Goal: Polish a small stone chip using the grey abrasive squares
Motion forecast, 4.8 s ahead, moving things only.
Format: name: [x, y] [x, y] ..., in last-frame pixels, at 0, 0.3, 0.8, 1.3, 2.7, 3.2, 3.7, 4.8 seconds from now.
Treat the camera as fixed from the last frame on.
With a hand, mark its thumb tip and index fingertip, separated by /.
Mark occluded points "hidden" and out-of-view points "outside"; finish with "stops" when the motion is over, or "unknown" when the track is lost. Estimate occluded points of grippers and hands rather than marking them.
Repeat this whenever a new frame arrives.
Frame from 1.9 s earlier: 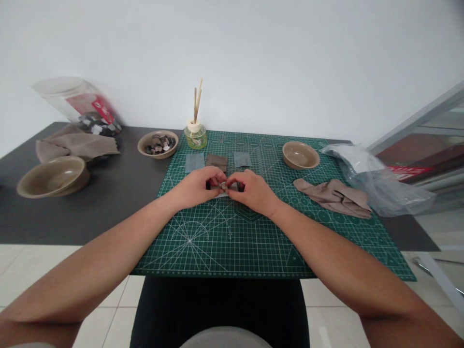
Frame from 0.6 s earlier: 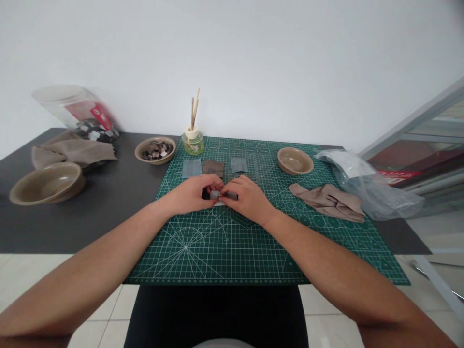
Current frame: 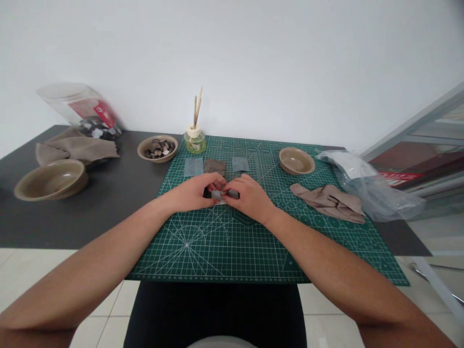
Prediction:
left hand: [220, 201]/[225, 189] [219, 202]/[225, 189] [220, 201]/[226, 176] [221, 201]/[225, 181] [219, 202]/[224, 185] stops

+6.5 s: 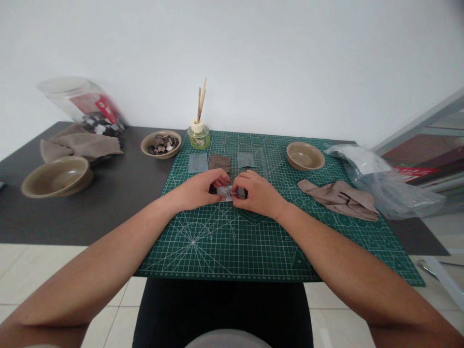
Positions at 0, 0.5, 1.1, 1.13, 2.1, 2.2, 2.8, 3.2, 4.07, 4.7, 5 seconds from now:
grey sandpaper square: [228, 193] [228, 193] [229, 193] [230, 193] [231, 194] [232, 193] [235, 184] stops
small stone chip: [231, 193] [227, 192] [227, 190] [227, 190] [226, 184] [224, 182] [224, 182] [223, 177] [227, 181] stops
left hand: [223, 198]/[229, 185] [227, 199]/[229, 186] [231, 197]/[228, 188] [231, 198]/[229, 188] [228, 189]/[226, 184] [229, 187]/[225, 183] [231, 189]/[222, 181] [230, 183]/[222, 178] [232, 189]/[227, 181] stops
right hand: [234, 197]/[233, 196] [228, 197]/[229, 198] [229, 195]/[229, 191] [229, 195]/[230, 191] [230, 201]/[232, 189] [232, 200]/[231, 185] [233, 182]/[233, 180] [232, 185]/[231, 179] [229, 183]/[230, 185] stops

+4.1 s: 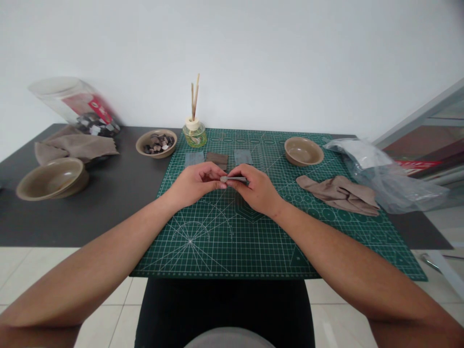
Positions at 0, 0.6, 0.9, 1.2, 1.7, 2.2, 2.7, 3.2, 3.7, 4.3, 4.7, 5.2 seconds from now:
right hand: [226, 181]/[227, 182] [226, 182]/[228, 182] [227, 182]/[230, 183] [226, 183]/[228, 183] [226, 182]/[228, 182] [226, 182]/[232, 184] [230, 177]/[235, 176] [228, 180]/[231, 179] stops

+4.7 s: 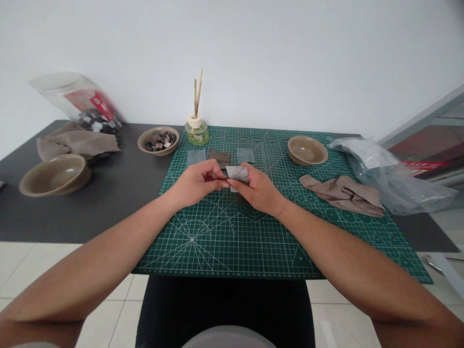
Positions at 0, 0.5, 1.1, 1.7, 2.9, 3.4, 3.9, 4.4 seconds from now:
grey sandpaper square: [237, 176] [237, 175] [241, 175] [226, 175] [226, 172] stops
left hand: [230, 186]/[220, 180] [231, 186]/[221, 181] [228, 180]/[224, 172] stops
right hand: [228, 181]/[236, 181] [228, 180]/[235, 179] [237, 176]/[233, 175] [233, 178]/[218, 173] [234, 178]/[218, 165] stops

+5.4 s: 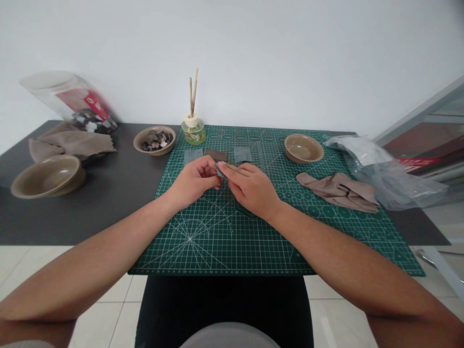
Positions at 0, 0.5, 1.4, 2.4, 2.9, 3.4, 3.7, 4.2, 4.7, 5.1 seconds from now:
grey sandpaper square: [220, 170] [220, 171] [222, 169] [223, 170] [223, 171] [222, 170] [224, 170] [224, 190] [228, 186] [226, 183]
small stone chip: hidden hidden hidden [218, 172] [217, 170] [218, 171] [218, 168] [217, 170] [222, 178] [224, 182]
left hand: [223, 181]/[216, 176] [222, 180]/[214, 174] [224, 177]/[213, 171] [223, 178]/[214, 172] [222, 175]/[211, 171] [224, 177]/[214, 173] [221, 173]/[211, 169] [221, 177]/[207, 170] [225, 186]/[218, 179] [222, 187]/[222, 179]
right hand: [230, 178]/[212, 165] [231, 178]/[213, 165] [233, 177]/[217, 164] [232, 178]/[219, 166] [233, 178]/[220, 167] [233, 178]/[218, 165] [233, 177]/[221, 168] [224, 188]/[221, 181] [221, 185]/[221, 181] [224, 185]/[226, 184]

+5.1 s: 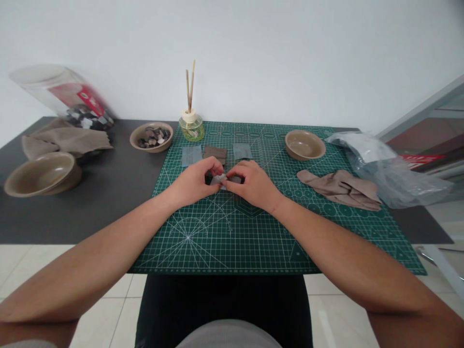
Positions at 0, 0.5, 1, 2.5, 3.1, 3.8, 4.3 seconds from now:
small stone chip: [223, 180] [224, 179] [224, 181] [226, 184] [227, 183] [226, 183] [217, 169]
left hand: [221, 185]/[221, 177] [220, 186]/[222, 178] [221, 185]/[222, 178] [220, 185]/[222, 177] [221, 186]/[222, 176] [224, 187]/[224, 183] [223, 173]/[216, 171]
right hand: [223, 183]/[225, 181] [224, 185]/[226, 183] [226, 184]/[225, 186] [228, 187]/[228, 191] [227, 186]/[228, 189] [228, 189]/[227, 176] [229, 181]/[230, 173]

